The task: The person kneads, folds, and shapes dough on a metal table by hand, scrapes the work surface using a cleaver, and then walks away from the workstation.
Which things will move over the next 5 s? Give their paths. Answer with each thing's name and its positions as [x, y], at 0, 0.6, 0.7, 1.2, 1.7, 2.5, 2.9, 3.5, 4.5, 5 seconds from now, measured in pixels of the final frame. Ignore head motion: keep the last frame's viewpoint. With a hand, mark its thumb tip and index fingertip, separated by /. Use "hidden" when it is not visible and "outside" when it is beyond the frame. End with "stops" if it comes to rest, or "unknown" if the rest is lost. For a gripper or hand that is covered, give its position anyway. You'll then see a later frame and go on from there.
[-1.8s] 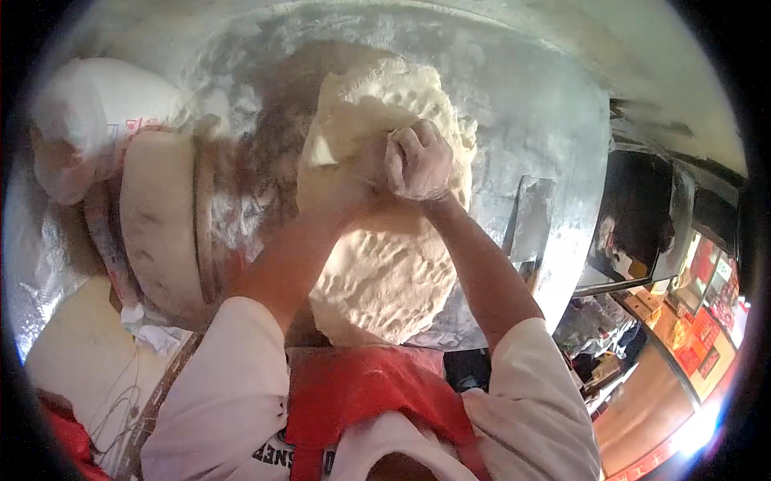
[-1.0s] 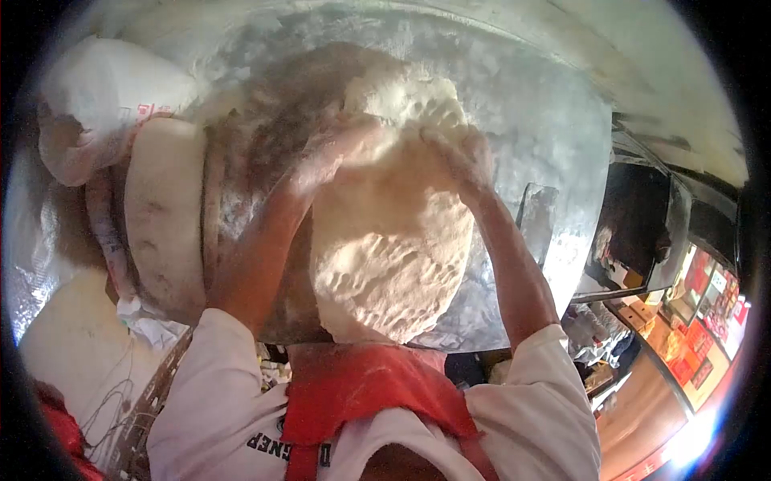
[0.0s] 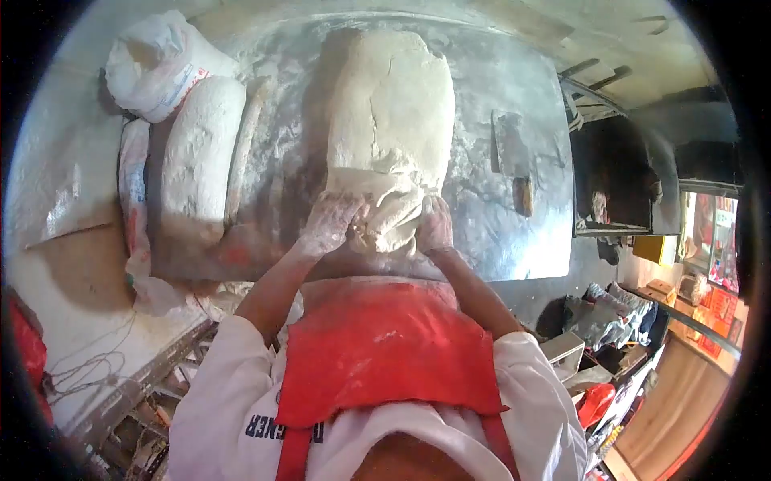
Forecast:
large pale dough mass: [389, 138] [391, 132] [392, 134] [391, 141] [392, 123] [391, 125] [390, 127] [392, 103] [386, 107] [393, 106]
left hand: [347, 221]/[358, 199] [415, 183]/[420, 165] [411, 202]/[411, 182] [399, 226]/[393, 198] [422, 131]/[418, 115] [413, 174]/[405, 148] [392, 198]/[380, 176] [397, 83]/[390, 69] [376, 10]/[373, 22] [401, 75]/[392, 61]
right hand: [419, 220]/[422, 197] [423, 158]/[417, 139] [384, 176]/[383, 157] [376, 195]/[370, 170] [386, 110]/[384, 90] [387, 151]/[382, 130] [379, 176]/[370, 151] [380, 71]/[378, 52] [408, 65]/[413, 50] [397, 96]/[404, 55]

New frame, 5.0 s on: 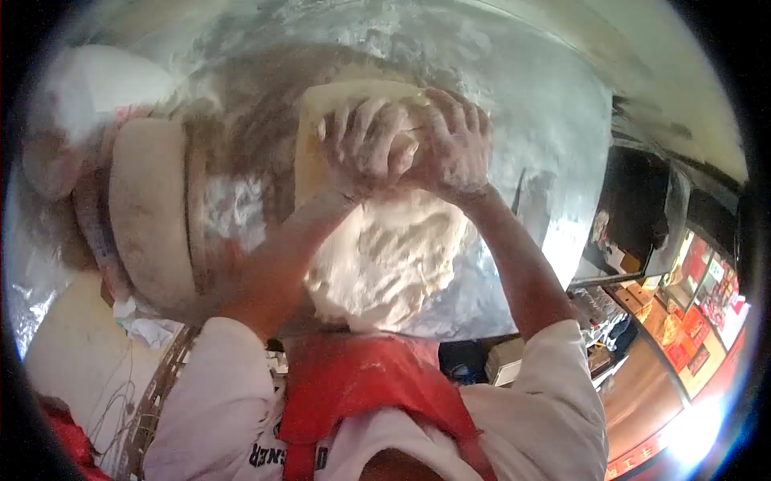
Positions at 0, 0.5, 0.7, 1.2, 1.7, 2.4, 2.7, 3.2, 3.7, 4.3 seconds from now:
large pale dough mass: [388, 198] [384, 214] [383, 247] [382, 193] [376, 250] [379, 196] [378, 203] [372, 295] [381, 197] [365, 261]
left hand: [407, 140]/[395, 109] [431, 64]/[442, 46] [406, 188]/[388, 137] [389, 145]/[383, 108] [413, 195]/[402, 140] [381, 175]/[380, 142] [393, 137]/[395, 94] [370, 340]/[367, 315] [397, 193]/[395, 150] [343, 310]/[333, 280]
right hand: [396, 165]/[416, 95] [402, 147]/[432, 99] [399, 248]/[420, 205] [392, 145]/[404, 99] [386, 262]/[403, 235] [383, 178]/[401, 130] [384, 150]/[407, 94] [375, 329]/[379, 312] [404, 171]/[410, 120] [355, 330]/[363, 312]

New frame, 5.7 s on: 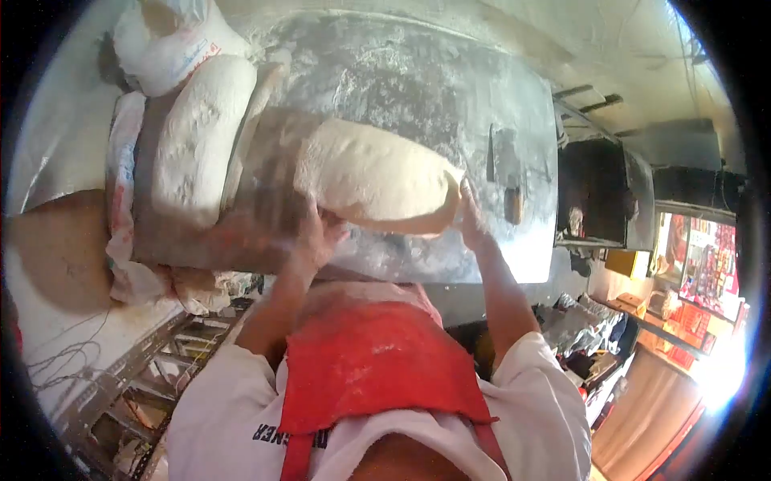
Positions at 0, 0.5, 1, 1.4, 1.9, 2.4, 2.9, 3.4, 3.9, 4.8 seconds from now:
large pale dough mass: [379, 177] [374, 173] [389, 80] [402, 41] [412, 38] stops
wooden-handled cleaver: [507, 170] [507, 170] [507, 170] [507, 170] [508, 159] [514, 176] [492, 206] [328, 183] [415, 228] [489, 243]
wooden rolling pin: [249, 132] [249, 132] [249, 132] [249, 132] [249, 132] [249, 132] [249, 132] [253, 125] [269, 121] [445, 131]
left hand: [311, 193]/[334, 199] [320, 178]/[343, 172] [376, 89]/[355, 75] [371, 47]/[372, 54] [395, 96]/[388, 83] [300, 189]/[294, 173] [239, 201]/[239, 188] [243, 218]/[240, 190] [270, 174]/[273, 169] [428, 172]/[413, 146]
right hand: [458, 190]/[465, 178] [451, 171]/[440, 168] [468, 89]/[465, 88] [444, 33]/[456, 22] [506, 195]/[518, 176] [514, 195]/[512, 202] [482, 230]/[476, 231] [331, 208]/[339, 212] [388, 267]/[417, 252] [471, 282]/[481, 266]

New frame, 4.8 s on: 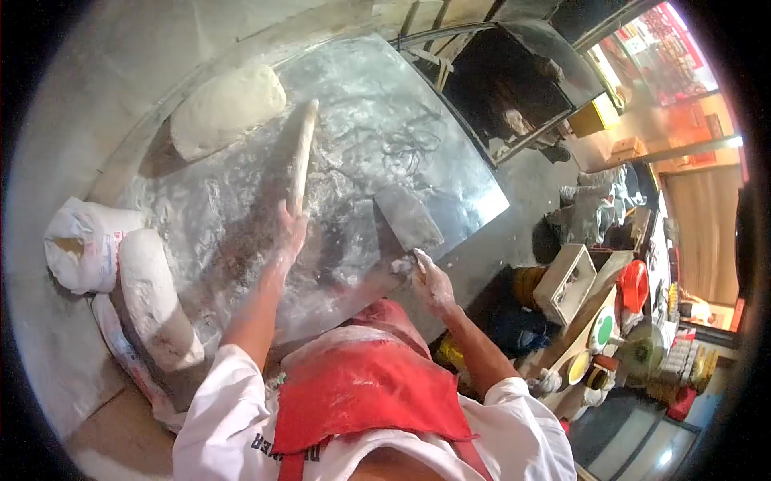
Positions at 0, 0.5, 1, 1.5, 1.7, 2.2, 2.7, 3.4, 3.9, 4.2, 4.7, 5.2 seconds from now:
oblong pale dough log: [157, 301] [157, 301] [169, 297] [164, 302] [169, 296] [228, 242] [233, 246] [221, 243] [226, 252] [230, 256] [224, 259] [221, 253]
wooden-handled cleaver: [408, 226] [363, 153] stops
wooden rolling pin: [301, 162] [291, 139] stops
left hand: [306, 213]/[283, 200] [220, 256]/[206, 247] [133, 322]/[142, 327] [141, 320]/[140, 315] [158, 305]/[152, 296] [206, 317]/[198, 315] [228, 317]/[244, 299] [223, 237]/[226, 228] [229, 269]/[236, 257] [235, 279]/[243, 264] [236, 279]/[226, 266] [201, 243]/[186, 219]
right hand: [417, 273]/[417, 252] [389, 226]/[385, 205] [307, 292]/[298, 271] [260, 296]/[257, 283] [237, 300]/[238, 283] [263, 277]/[277, 252] [262, 294]/[275, 271] [192, 244]/[179, 225] [216, 278]/[203, 263] [221, 293]/[206, 275] [189, 293]/[182, 282] [175, 248]/[166, 230]

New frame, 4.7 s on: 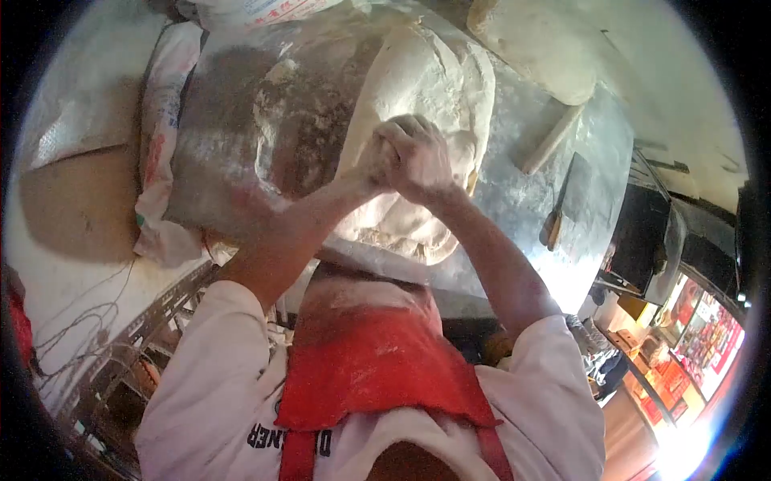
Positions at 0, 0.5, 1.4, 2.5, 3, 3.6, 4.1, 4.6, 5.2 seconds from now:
oblong pale dough log: [416, 144] [415, 129] [429, 112] [422, 138] [416, 136] [412, 127] [418, 113] [435, 88] [432, 103]
left hand: [409, 175]/[408, 151] [424, 114]/[427, 74] [473, 123]/[471, 117] [442, 190]/[441, 183] [434, 216]/[428, 196] [400, 138]/[397, 123] [426, 60]/[422, 47] [441, 24]/[443, 5] [470, 123]/[480, 106]
right hand: [383, 153]/[384, 132] [390, 82]/[397, 55] [473, 85]/[477, 76] [446, 165]/[448, 158] [418, 186]/[421, 184] [366, 102]/[376, 97] [390, 38]/[390, 43] [430, 21]/[433, 26] [468, 101]/[472, 98]

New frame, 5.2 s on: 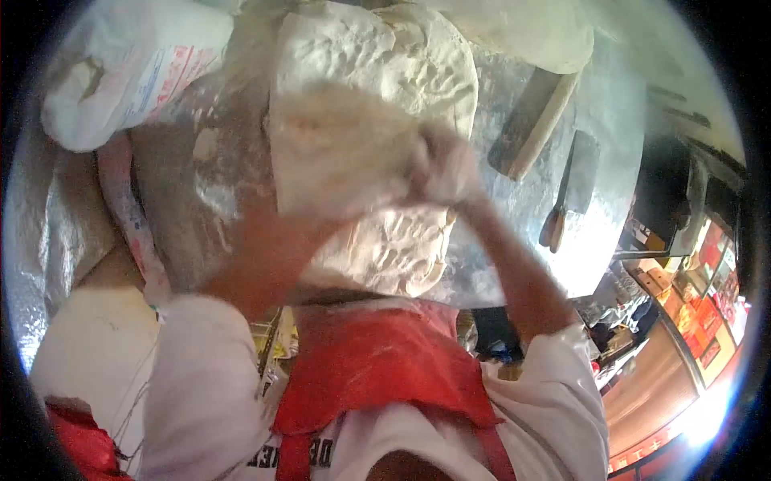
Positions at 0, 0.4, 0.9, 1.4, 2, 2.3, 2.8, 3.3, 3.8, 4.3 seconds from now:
oblong pale dough log: [371, 144] [371, 169] [369, 187] [358, 186] [349, 162] [352, 169] [355, 149] [367, 155] [361, 176] [347, 170]
left hand: [429, 147]/[436, 122] [426, 198]/[435, 173] [417, 252]/[423, 237] [367, 246]/[355, 225] [366, 166]/[354, 141] [370, 155]/[359, 137] [335, 89]/[325, 72] [445, 132]/[443, 117] [404, 211]/[397, 189] [352, 170]/[341, 152]
right hand: [413, 136]/[420, 123] [413, 184]/[419, 179] [394, 248]/[398, 237] [309, 244]/[307, 234] [344, 152]/[342, 141] [303, 122]/[313, 123] [292, 69]/[300, 59] [418, 95]/[419, 82] [364, 210]/[368, 196] [280, 175]/[301, 177]

